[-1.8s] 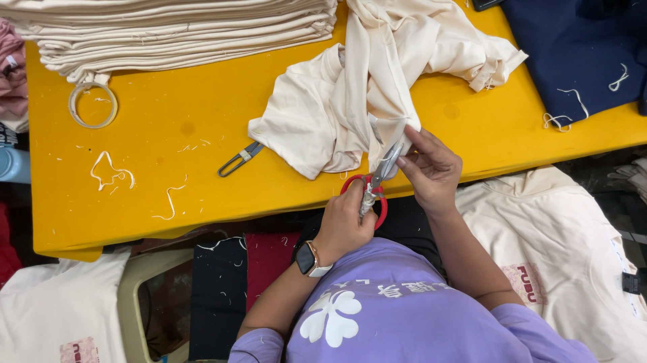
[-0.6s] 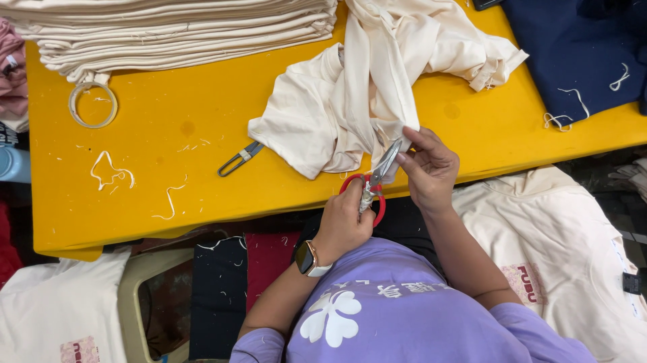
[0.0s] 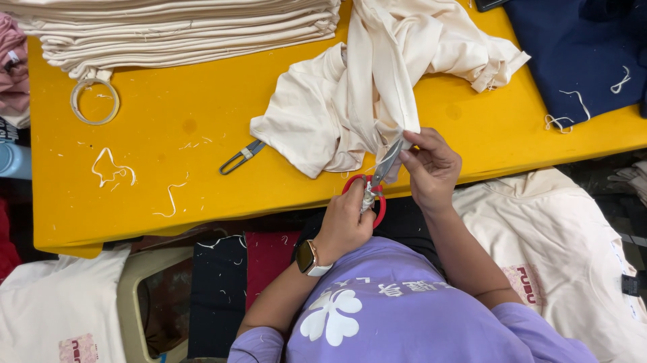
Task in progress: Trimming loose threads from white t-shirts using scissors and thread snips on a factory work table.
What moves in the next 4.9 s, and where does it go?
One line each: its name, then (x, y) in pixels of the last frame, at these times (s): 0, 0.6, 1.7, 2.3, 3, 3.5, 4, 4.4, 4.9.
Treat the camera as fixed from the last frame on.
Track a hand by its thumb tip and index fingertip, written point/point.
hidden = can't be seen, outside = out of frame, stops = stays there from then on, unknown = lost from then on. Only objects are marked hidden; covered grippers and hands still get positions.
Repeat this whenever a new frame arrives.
red-handled scissors: (373, 184) (373, 184) (377, 179) (376, 179) (376, 179) (366, 181) (350, 163) (339, 176) (293, 219)
cream t-shirt: (374, 86) (374, 86) (374, 85) (373, 86) (374, 86) (373, 87) (369, 85) (368, 87) (351, 106)
left hand: (367, 210)/(368, 194) (366, 210)/(369, 195) (374, 206)/(373, 186) (371, 207)/(370, 187) (369, 208)/(370, 189) (366, 208)/(364, 188) (373, 175)/(356, 157) (355, 192)/(343, 168) (310, 241)/(306, 228)
right hand: (402, 154)/(411, 132) (403, 158)/(411, 134) (394, 161)/(408, 128) (396, 157)/(411, 125) (397, 158)/(412, 125) (395, 161)/(410, 126) (377, 171)/(378, 131) (378, 150)/(374, 111) (372, 87)/(372, 56)

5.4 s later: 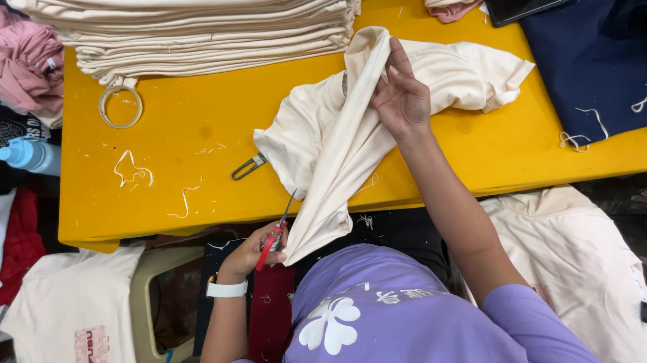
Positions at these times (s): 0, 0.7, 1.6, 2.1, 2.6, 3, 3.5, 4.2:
red-handled scissors: (276, 232) (285, 238) (384, 186) (391, 184) (397, 178) (398, 180) (402, 177) (401, 172)
cream t-shirt: (359, 123) (371, 126) (382, 128) stops
left hand: (287, 259)/(281, 249) (293, 256)/(291, 244) (379, 206)/(378, 188) (383, 207)/(383, 191) (390, 207)/(389, 186) (392, 206)/(391, 189) (395, 207)/(395, 185) (396, 203)/(395, 182)
right hand: (390, 73)/(393, 40) (401, 103)/(427, 45) (426, 157)/(473, 107) (425, 155)/(467, 111) (424, 156)/(461, 113) (425, 156)/(457, 118) (421, 160)/(451, 120) (415, 164)/(443, 126)

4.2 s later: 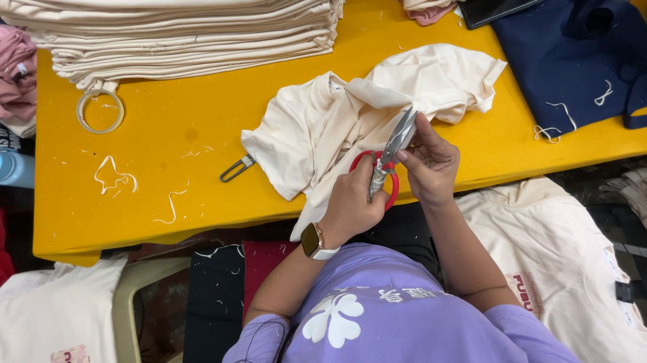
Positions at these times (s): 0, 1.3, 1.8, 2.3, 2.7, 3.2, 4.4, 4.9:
red-handled scissors: (384, 162) (277, 138) (186, 154) stops
cream t-shirt: (359, 119) (383, 126) (400, 141) (391, 162) (377, 140) (373, 137) (212, 225) (307, 153)
left hand: (380, 193)/(378, 172) (292, 156)/(272, 135) (263, 202)/(272, 200) (285, 254)/(281, 247) (252, 121)/(240, 118) (261, 143)/(250, 158) unknown
right hand: (397, 155)/(421, 117) (469, 122)/(500, 82) (611, 187)/(602, 182) (593, 230)/(592, 217) (513, 65)/(513, 50) (506, 132)/(512, 149) (405, 35)/(411, 15) unknown

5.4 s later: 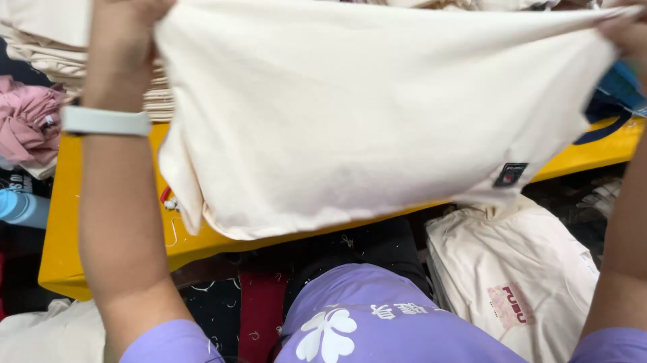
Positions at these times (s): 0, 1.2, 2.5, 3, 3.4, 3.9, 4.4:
cream t-shirt: (364, 116) (391, 139) (416, 88) (400, 148) (403, 146) (387, 156) outside
left hand: (202, 26)/outside (296, 86)/(291, 78) (359, 117)/(377, 106) (340, 130)/(334, 129) (329, 113)/(330, 110) (306, 147)/(305, 146) (304, 150)/(304, 143)
right hand: (573, 40)/(575, 20) (472, 61)/(477, 51) (465, 153)/(462, 139) (403, 169)/(400, 152) (354, 196)/(353, 189) (379, 140)/(384, 128) outside

